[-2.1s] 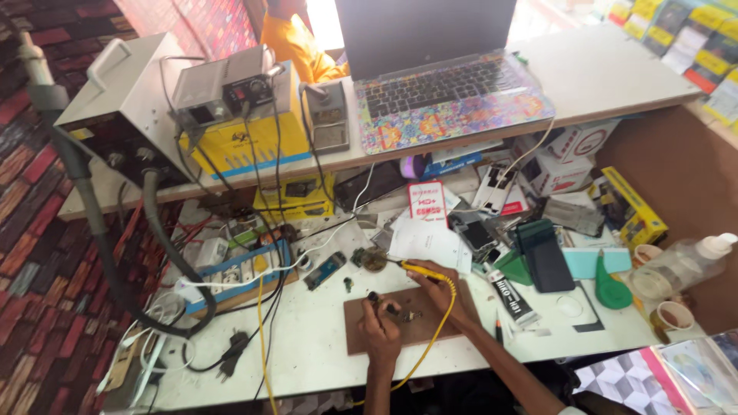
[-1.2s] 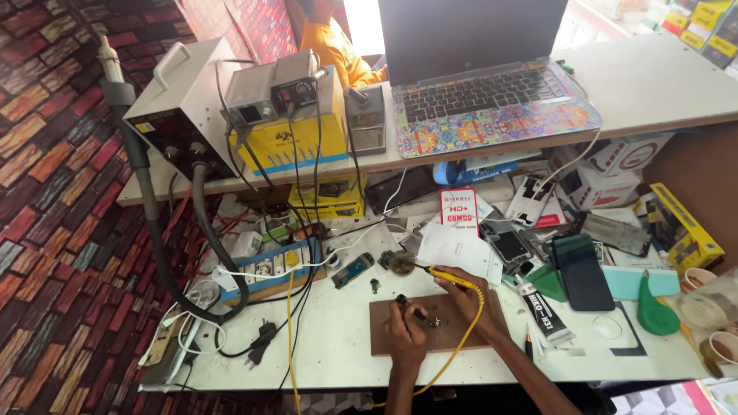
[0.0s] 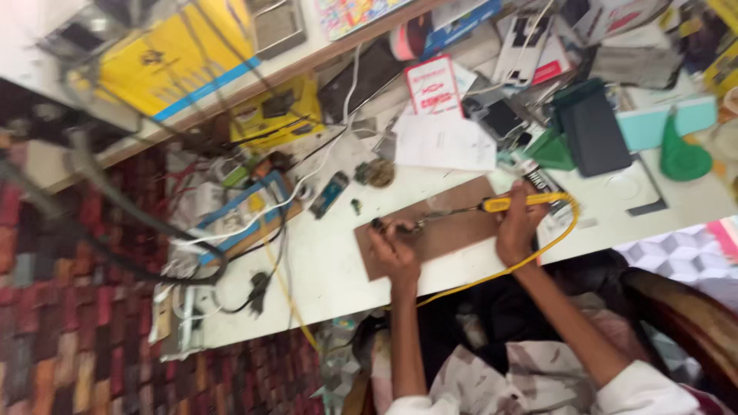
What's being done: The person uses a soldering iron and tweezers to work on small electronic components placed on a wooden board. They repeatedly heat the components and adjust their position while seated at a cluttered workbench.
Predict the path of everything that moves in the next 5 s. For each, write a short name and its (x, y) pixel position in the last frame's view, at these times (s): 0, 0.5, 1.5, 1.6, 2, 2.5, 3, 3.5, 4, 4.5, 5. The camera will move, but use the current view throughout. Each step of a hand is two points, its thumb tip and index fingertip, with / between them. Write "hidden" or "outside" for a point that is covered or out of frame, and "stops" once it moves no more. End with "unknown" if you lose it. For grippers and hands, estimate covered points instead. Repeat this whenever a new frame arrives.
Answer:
yellow soldering iron: (503, 203) (520, 203) (506, 197) (508, 197) (510, 187) (494, 200) (504, 196) (509, 193) (504, 183) (498, 183) (497, 187)
black and green precision screwdriver: (390, 226) (384, 229) (391, 248) (378, 243) (377, 240) (385, 232) (383, 226) (412, 211) (393, 207) (386, 208) (380, 211)
left hand: (390, 224)/(383, 208) (378, 231)/(381, 222) (393, 255)/(389, 247) (371, 241)/(374, 234) (369, 243)/(375, 236) (376, 232)/(384, 225) (370, 225)/(382, 220) (403, 207)/(413, 205) (386, 204)/(396, 201) (376, 205)/(389, 200) (373, 211)/(384, 206)
right hand: (522, 178)/(512, 187) (550, 186)/(525, 201) (526, 179)/(502, 191) (529, 179)/(505, 191) (533, 169)/(510, 186) (519, 178)/(496, 194) (531, 177)/(504, 192) (538, 174)/(511, 187) (534, 163)/(510, 177) (526, 163)/(513, 173) (519, 171)/(499, 186)

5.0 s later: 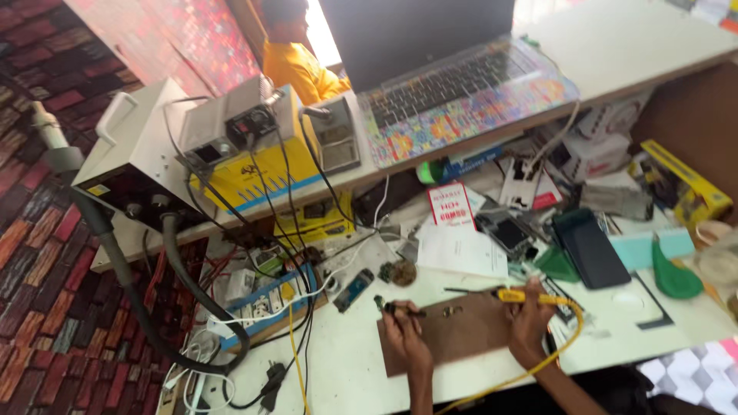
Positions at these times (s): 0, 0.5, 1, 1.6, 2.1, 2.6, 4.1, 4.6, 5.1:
black and green precision screwdriver: (405, 311) (424, 311) (421, 301) (415, 316) (410, 333) (417, 325) (415, 328) (398, 323) (410, 328)
left hand: (398, 311)/(408, 307) (417, 307)/(428, 307) (409, 296)/(423, 298) (407, 314)/(418, 314) (401, 332)/(411, 327) (407, 322)/(417, 318) (404, 327)/(415, 321) (389, 324)/(397, 319) (400, 327)/(410, 322)

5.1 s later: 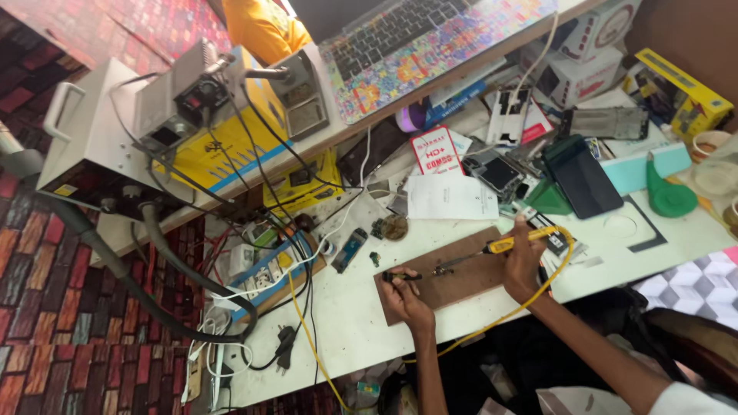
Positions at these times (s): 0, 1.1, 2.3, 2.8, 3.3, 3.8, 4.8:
yellow soldering iron: (504, 244) (505, 246) (520, 259) (537, 261) (541, 265) (599, 261) (597, 258)
black and green precision screwdriver: (404, 277) (410, 277) (413, 276) (402, 277) (515, 327) (438, 306) (425, 279)
left hand: (393, 278)/(403, 272) (402, 277)/(413, 272) (405, 275)/(415, 272) (396, 279)/(401, 273) (526, 357)/(542, 353) (443, 332)/(449, 313) (671, 368)/(540, 290)
right hand: (522, 219)/(506, 241) (520, 218)/(507, 239) (534, 288)/(516, 250) (543, 221)/(542, 215) (568, 228)/(551, 240) (630, 220)/(607, 232) (623, 229)/(606, 232)

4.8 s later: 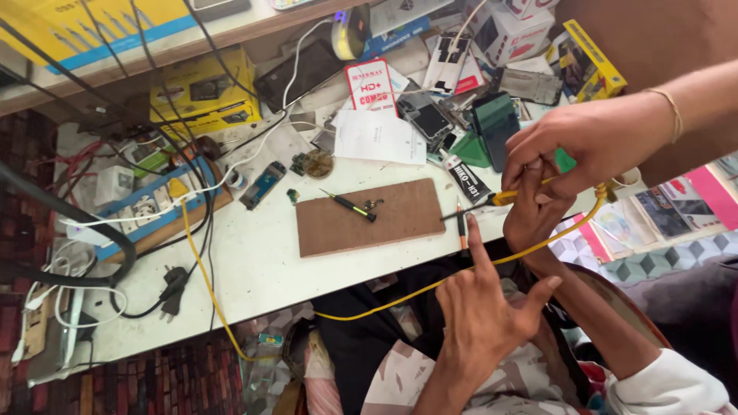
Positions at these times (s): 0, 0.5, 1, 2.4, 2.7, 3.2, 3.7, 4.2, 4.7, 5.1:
yellow soldering iron: (507, 197) (495, 181) (500, 184) (451, 183) (445, 185) (553, 305) (506, 294) (449, 186) (462, 175) (468, 175)
black and green precision screwdriver: (351, 206) (351, 206) (351, 206) (353, 205) (358, 208) (365, 221) (365, 226) (335, 209) (351, 213) (369, 206)
left hand: (558, 283)/(459, 221) (546, 258)/(434, 190) (545, 270)/(452, 189) (351, 217)/(355, 203) (347, 222)/(352, 209) (351, 235)/(350, 223) (349, 226)/(357, 219) (334, 217)/(338, 206) (336, 237)/(339, 219) (350, 223)/(357, 204)
right hand: (534, 170)/(518, 175) (524, 150)/(504, 163) (530, 153)/(509, 167) (477, 169)/(455, 182) (471, 173)/(451, 182) (547, 321)/(560, 331) (525, 304)/(528, 294) (469, 178)/(454, 186) (483, 168)/(471, 176) (489, 167)/(473, 175)

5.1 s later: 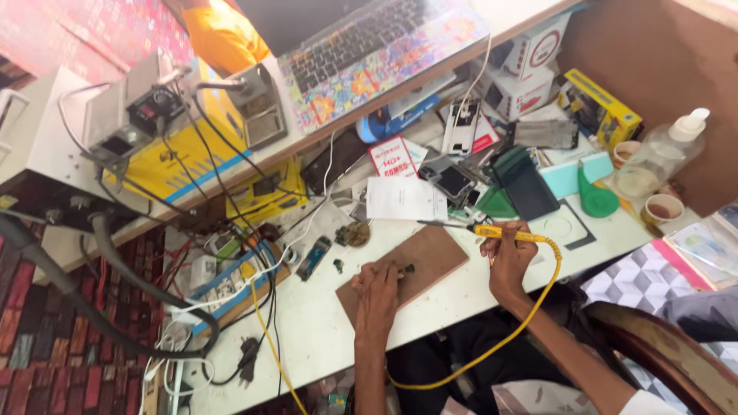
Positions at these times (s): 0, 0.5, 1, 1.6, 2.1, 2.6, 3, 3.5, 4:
yellow soldering iron: (491, 231) (458, 225) (449, 239) stops
black and green precision screwdriver: (401, 271) (351, 296) (425, 297) (435, 270) (404, 280) (402, 271) (374, 298) (370, 346) (374, 286)
left hand: (389, 286)/(394, 268) (353, 297)/(355, 288) (417, 300)/(418, 292) (429, 270)/(426, 267) (396, 289)/(399, 287) (396, 282)/(397, 271) (381, 294)/(378, 286) (367, 357)/(367, 361) (366, 292)/(375, 283)
right hand: (510, 221)/(497, 229) (478, 208)/(462, 222) (466, 223)/(454, 235) (462, 228)/(448, 236) (468, 224)/(453, 233) stops

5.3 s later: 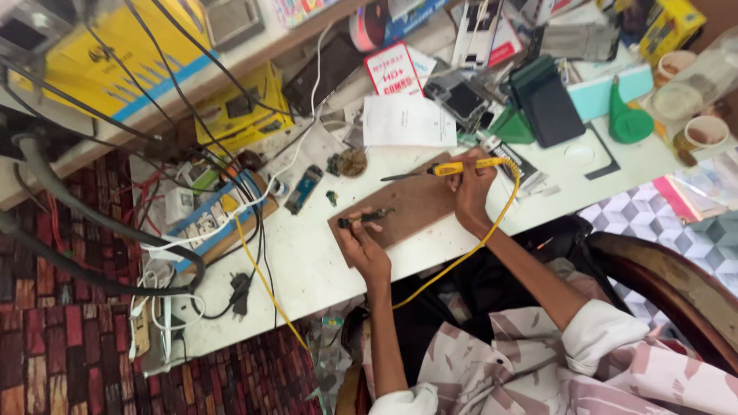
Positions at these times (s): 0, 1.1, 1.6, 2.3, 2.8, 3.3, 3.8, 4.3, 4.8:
black and green precision screwdriver: (362, 219) (379, 226) (379, 217) (379, 217) (379, 217) (379, 217) (377, 219) (353, 218) (376, 217)
left hand: (355, 223)/(363, 215) (370, 228)/(355, 247) (534, 300)/(537, 288) (551, 262)/(544, 230) (628, 263)/(635, 260) (534, 87)/(504, 45) (348, 251)/(355, 219) (343, 240)/(344, 232) (366, 235)/(368, 231)

